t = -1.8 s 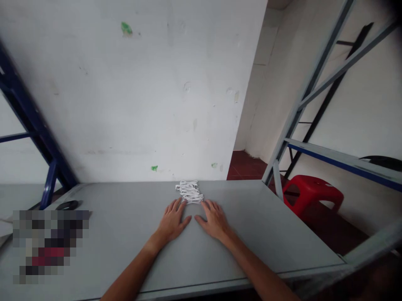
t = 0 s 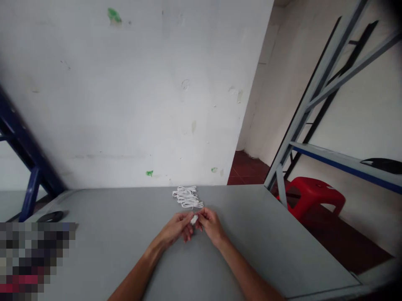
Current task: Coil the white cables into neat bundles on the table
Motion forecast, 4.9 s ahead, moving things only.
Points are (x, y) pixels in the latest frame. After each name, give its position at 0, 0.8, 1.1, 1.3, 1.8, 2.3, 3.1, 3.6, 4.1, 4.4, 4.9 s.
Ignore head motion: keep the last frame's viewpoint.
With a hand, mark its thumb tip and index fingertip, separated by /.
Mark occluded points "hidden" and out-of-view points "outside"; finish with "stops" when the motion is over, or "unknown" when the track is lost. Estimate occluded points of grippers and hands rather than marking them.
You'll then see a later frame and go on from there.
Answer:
white coiled cable: (194, 220) (193, 214) (188, 221) (188, 221) (192, 225) (205, 211) (211, 209) stops
left hand: (194, 213)/(197, 224) (192, 219)/(193, 215) (194, 215)/(194, 220) (191, 215)/(188, 211) (193, 222)/(190, 227) (182, 210)/(180, 215) (188, 219)/(189, 218) (190, 214)/(189, 216) (191, 216)/(191, 216) (192, 216)/(192, 218) (193, 216)/(190, 219)
right hand: (196, 213)/(198, 220) (196, 213)/(200, 221) (193, 218)/(198, 224) (194, 218)/(196, 224) (190, 220)/(193, 220) (205, 209)/(205, 206) (198, 210)/(199, 212) (193, 216)/(194, 219) (195, 222)/(191, 212) (191, 224)/(191, 216) (192, 219)/(193, 215)

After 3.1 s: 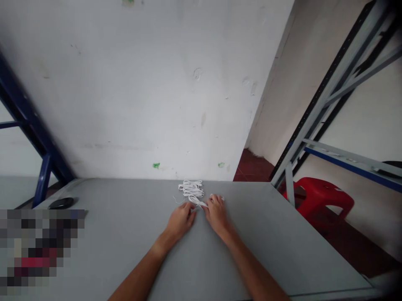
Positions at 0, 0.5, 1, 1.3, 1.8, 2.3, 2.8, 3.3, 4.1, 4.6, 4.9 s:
left hand: (194, 212)/(195, 211) (197, 207)/(196, 209) (198, 209)/(198, 209) (199, 209)/(199, 211) (200, 209)/(197, 212) (200, 206)/(199, 211) (200, 207)/(198, 211) (199, 206)/(197, 211) (196, 206)/(194, 214) (194, 208)/(195, 206) (196, 211)/(197, 212)
right hand: (204, 204)/(205, 205) (200, 209)/(200, 212) (201, 215)/(197, 205) (198, 217)/(198, 208) (200, 211)/(201, 208) stops

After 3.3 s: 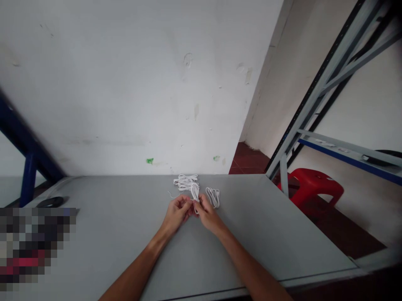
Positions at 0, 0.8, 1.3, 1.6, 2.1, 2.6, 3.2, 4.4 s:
white coiled cable: (195, 198) (194, 200) (197, 200) (195, 202) (194, 204) (194, 198) (208, 196) (217, 198)
white coiled cable: hidden (188, 188) (188, 188) (188, 188) (188, 188) (188, 188) (188, 188) (197, 201)
left hand: (193, 200)/(192, 205) (190, 200)/(189, 208) (189, 202)/(189, 200) (190, 205)/(192, 206) (194, 207)/(194, 213) (191, 204)/(191, 209) (169, 196)/(171, 200) (197, 202)/(198, 209)
right hand: (193, 201)/(193, 202) (193, 205)/(192, 202) (196, 200)/(195, 203) (195, 203)/(194, 204) (195, 206)/(191, 206) (196, 201)/(195, 200) (210, 195)/(209, 193) (196, 200)/(194, 203)

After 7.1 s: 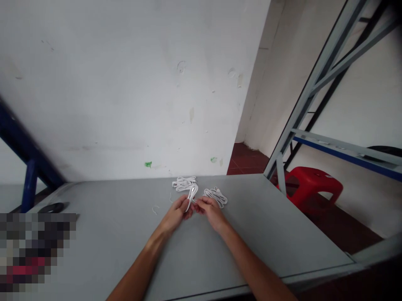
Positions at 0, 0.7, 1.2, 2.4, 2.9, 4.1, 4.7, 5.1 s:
white coiled cable: (191, 198) (191, 197) (194, 200) (196, 201) (198, 207) (217, 197) stops
white coiled cable: (184, 188) (184, 188) (184, 188) (184, 188) (184, 188) (187, 187) (200, 195) (199, 199)
left hand: (192, 200)/(195, 205) (190, 198)/(190, 206) (194, 202)/(195, 208) (195, 202)/(196, 208) (200, 211)/(200, 206) (181, 193)/(183, 188) (190, 202)/(194, 201) (200, 206)/(198, 200)
right hand: (196, 199)/(195, 209) (193, 206)/(190, 209) (194, 205)/(197, 213) (203, 195)/(202, 205) (214, 188)/(211, 194) (213, 204)/(205, 204) (202, 193)/(199, 203) (200, 198)/(201, 207)

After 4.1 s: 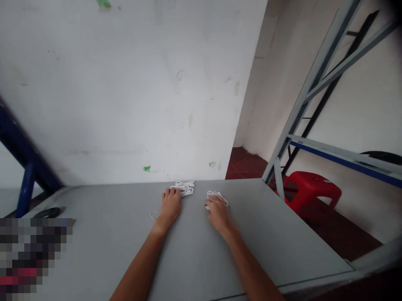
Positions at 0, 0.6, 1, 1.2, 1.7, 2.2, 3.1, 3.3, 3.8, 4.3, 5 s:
white coiled cable: (185, 192) (197, 200) (195, 205) (193, 207) (188, 215) (194, 207) (187, 211) (187, 209) (189, 209) (187, 208) (192, 217)
left hand: (179, 198)/(180, 193) (187, 207)/(191, 206) (197, 211)/(195, 206) (193, 208)/(194, 203) (192, 206)/(191, 216) (189, 215)/(195, 212) (194, 208)/(194, 210) (191, 206)/(188, 214) (192, 203)/(192, 211) (190, 202)/(187, 213) (196, 213)/(192, 222)
right hand: (210, 210)/(203, 209) (199, 198)/(197, 208) (197, 203)/(198, 213) (193, 209)/(195, 218) (192, 213)/(195, 219) (198, 211)/(199, 216) (194, 212)/(197, 219) (195, 210)/(196, 219) (191, 211)/(190, 214) (196, 212)/(188, 217) (206, 198)/(206, 200)

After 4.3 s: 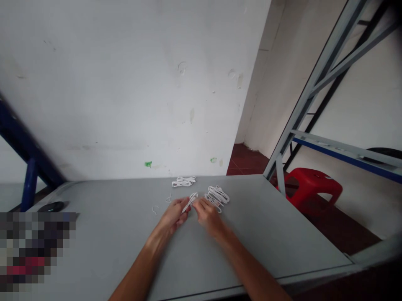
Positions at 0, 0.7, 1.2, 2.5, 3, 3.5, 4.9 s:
white coiled cable: (190, 202) (195, 211) (193, 214) (228, 203) stops
white coiled cable: (182, 183) (182, 183) (182, 183) (203, 197) (203, 200) (205, 208) (205, 204)
left hand: (193, 197)/(189, 208) (199, 208)/(194, 216) (184, 197)/(185, 205) (199, 204)/(199, 203) (198, 200)/(194, 211) (196, 199)/(194, 208) (196, 209)/(201, 210)
right hand: (198, 207)/(190, 211) (209, 193)/(208, 195) (190, 216)/(190, 206) (201, 195)/(201, 204) (199, 198)/(199, 204) (204, 208)/(206, 214) unknown

